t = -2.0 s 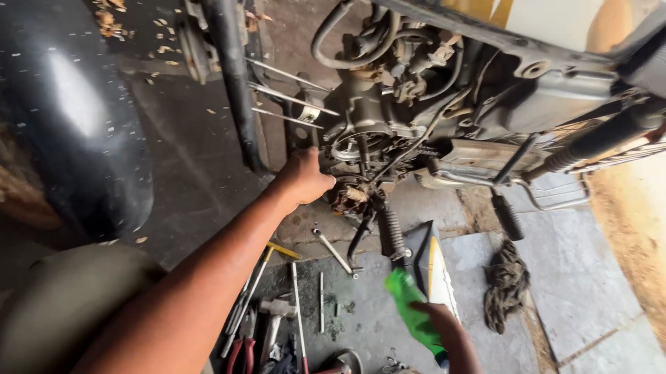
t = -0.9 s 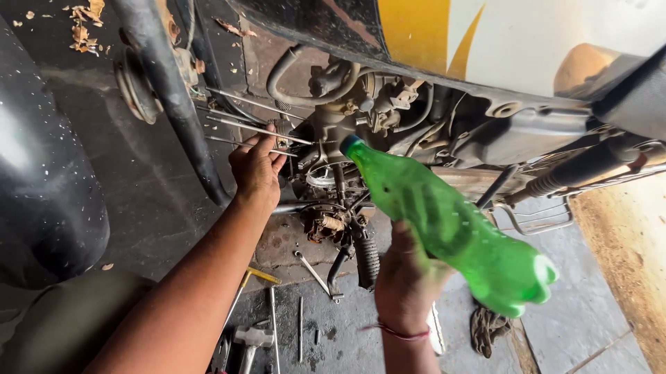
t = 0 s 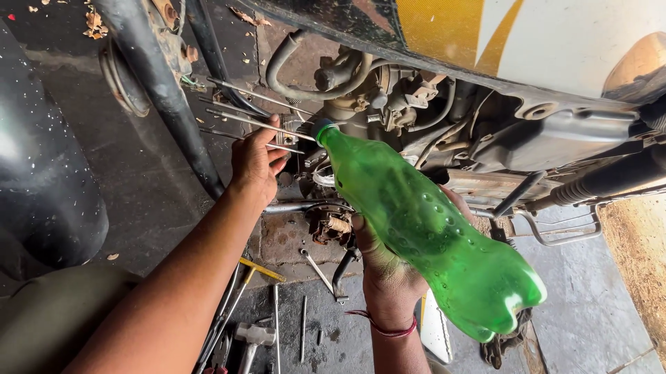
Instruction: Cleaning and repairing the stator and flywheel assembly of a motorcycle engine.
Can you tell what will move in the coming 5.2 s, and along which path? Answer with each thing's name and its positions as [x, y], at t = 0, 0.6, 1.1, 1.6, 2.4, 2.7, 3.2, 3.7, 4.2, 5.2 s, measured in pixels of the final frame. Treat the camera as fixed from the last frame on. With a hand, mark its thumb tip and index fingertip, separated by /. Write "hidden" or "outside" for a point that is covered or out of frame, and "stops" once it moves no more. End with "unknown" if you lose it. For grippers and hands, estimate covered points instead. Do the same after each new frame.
green plastic bottle: [427, 229] [430, 224] [425, 228] [421, 231] [440, 219] [435, 220] [430, 221] [433, 202] [448, 219] [427, 234]
left hand: [275, 117]/[278, 129] [285, 122]/[285, 125] [278, 116]/[287, 127] [276, 118]/[279, 124] [277, 120]/[274, 122] [275, 129]/[276, 131] [258, 111]/[264, 117] [265, 121]/[271, 124] [269, 123]/[279, 132] [266, 117]/[275, 125]
right hand: [357, 218]/[444, 189] [362, 217]/[445, 187] [349, 209]/[436, 185] [346, 205]/[418, 180] [370, 208]/[445, 181] [366, 208]/[441, 184] [363, 208]/[442, 182] [441, 208]/[431, 187] [404, 226]/[443, 199] [366, 227]/[439, 198]

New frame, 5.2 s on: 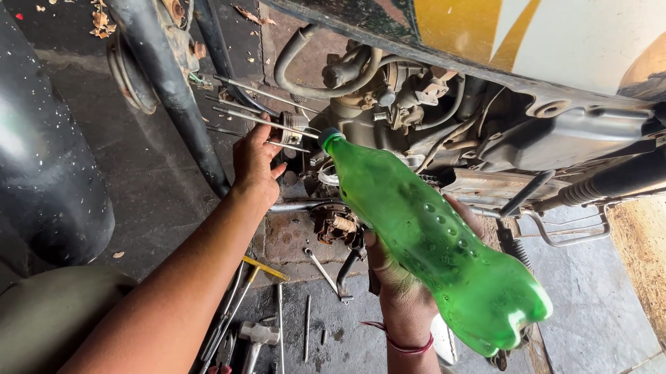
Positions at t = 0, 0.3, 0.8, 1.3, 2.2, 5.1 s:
green plastic bottle: [433, 239] [434, 235] [433, 236] [436, 237] [425, 224] hidden
left hand: [266, 115]/[275, 123] [279, 116]/[285, 125] [262, 114]/[278, 122] [257, 115]/[271, 122] [256, 111]/[281, 123] [327, 193]/[329, 158]
right hand: [369, 232]/[445, 201] [367, 230]/[439, 203] [367, 229]/[443, 201] [369, 230]/[451, 202] [363, 217]/[440, 191] unknown

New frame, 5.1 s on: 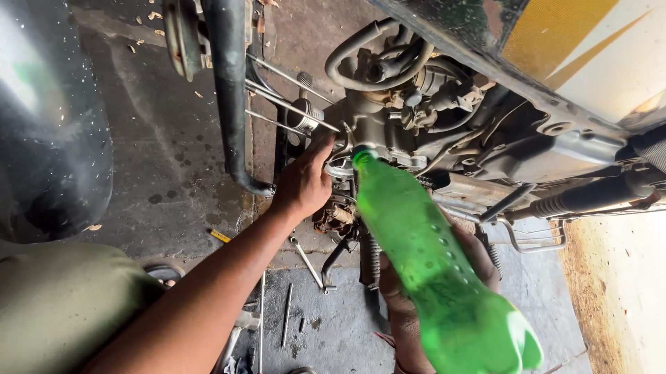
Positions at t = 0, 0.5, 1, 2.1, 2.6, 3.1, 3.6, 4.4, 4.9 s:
green plastic bottle: hidden hidden [419, 256] [488, 270] [474, 290] [466, 296] [407, 289] [435, 277] [459, 275]
left hand: [320, 167]/[328, 132] [303, 170]/[312, 141] [295, 157]/[307, 130] [310, 153]/[324, 127] [309, 148]/[329, 126] [320, 143]/[337, 120] [329, 149]/[348, 131] [301, 136]/[308, 137] [327, 146]/[334, 135]

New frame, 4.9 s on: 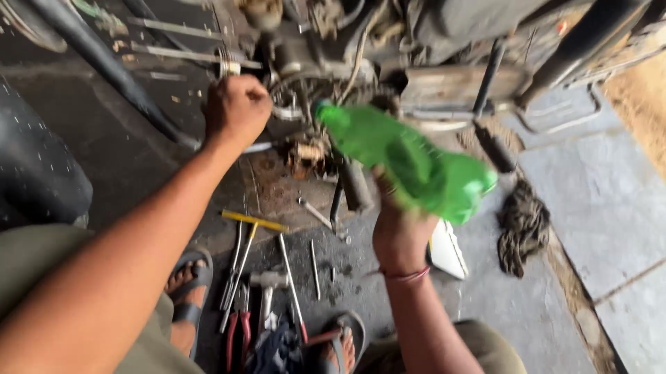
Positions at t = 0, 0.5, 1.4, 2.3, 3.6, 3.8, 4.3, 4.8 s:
green plastic bottle: [406, 161] [446, 165] [492, 174] [476, 178] [386, 158] [356, 152] [335, 141] [315, 130]
left hand: [268, 104]/[273, 92] [271, 132]/[277, 108] [262, 131]/[271, 118] [275, 120]/[269, 134] [257, 123]/[252, 80] [259, 113]/[250, 71] [251, 114]/[261, 78] [251, 119]/[258, 86]
right hand: [380, 170]/[416, 141] [431, 180]/[460, 153] [468, 187]/[494, 156] [444, 193]/[480, 157] [336, 176]/[408, 120] [306, 167]/[375, 111] [286, 163]/[348, 97] [271, 140]/[326, 80]

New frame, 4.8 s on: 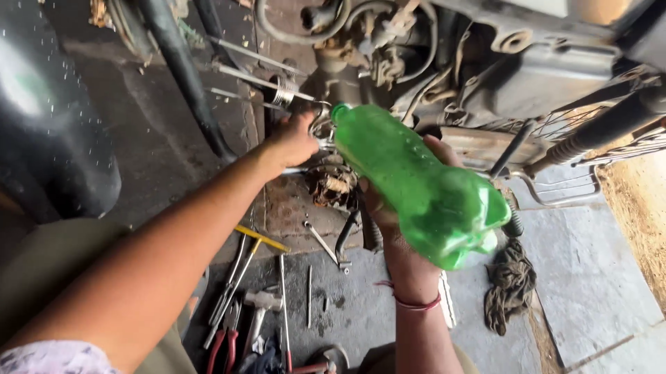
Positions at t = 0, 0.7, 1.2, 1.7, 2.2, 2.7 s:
green plastic bottle: [416, 182] [503, 216] outside [436, 331] [437, 326] [445, 344]
dark blue checked cloth: [264, 357] [264, 357] [264, 357] outside [291, 365] outside
left hand: [308, 141]/[319, 113] [302, 156]/[308, 150] [270, 267]/[277, 266] outside/[243, 373] [310, 359]/[292, 358] [368, 366]/outside
right hand: [366, 178]/[431, 141] [557, 245]/[522, 216] [630, 373]/[596, 356] [433, 333]/[426, 317] [423, 327]/[425, 310] outside/[380, 324]

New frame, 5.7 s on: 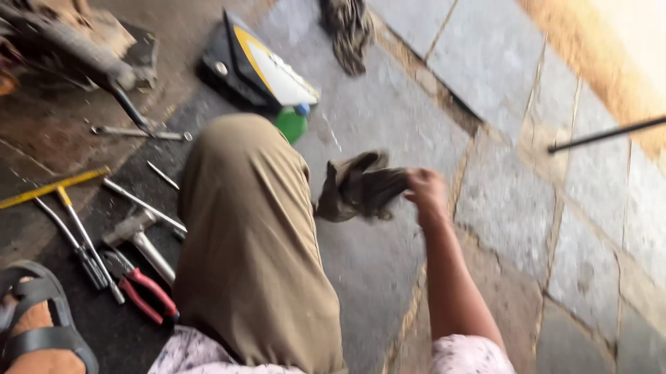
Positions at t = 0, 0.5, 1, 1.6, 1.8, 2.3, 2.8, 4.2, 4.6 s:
dark blue checked cloth: hidden outside outside [17, 273] [5, 280] outside [4, 276] [16, 271] outside
dirty beige rag: [361, 189] [434, 247] outside outside outside outside outside outside outside
right hand: [428, 175]/[430, 173] outside outside outside outside outside outside outside outside

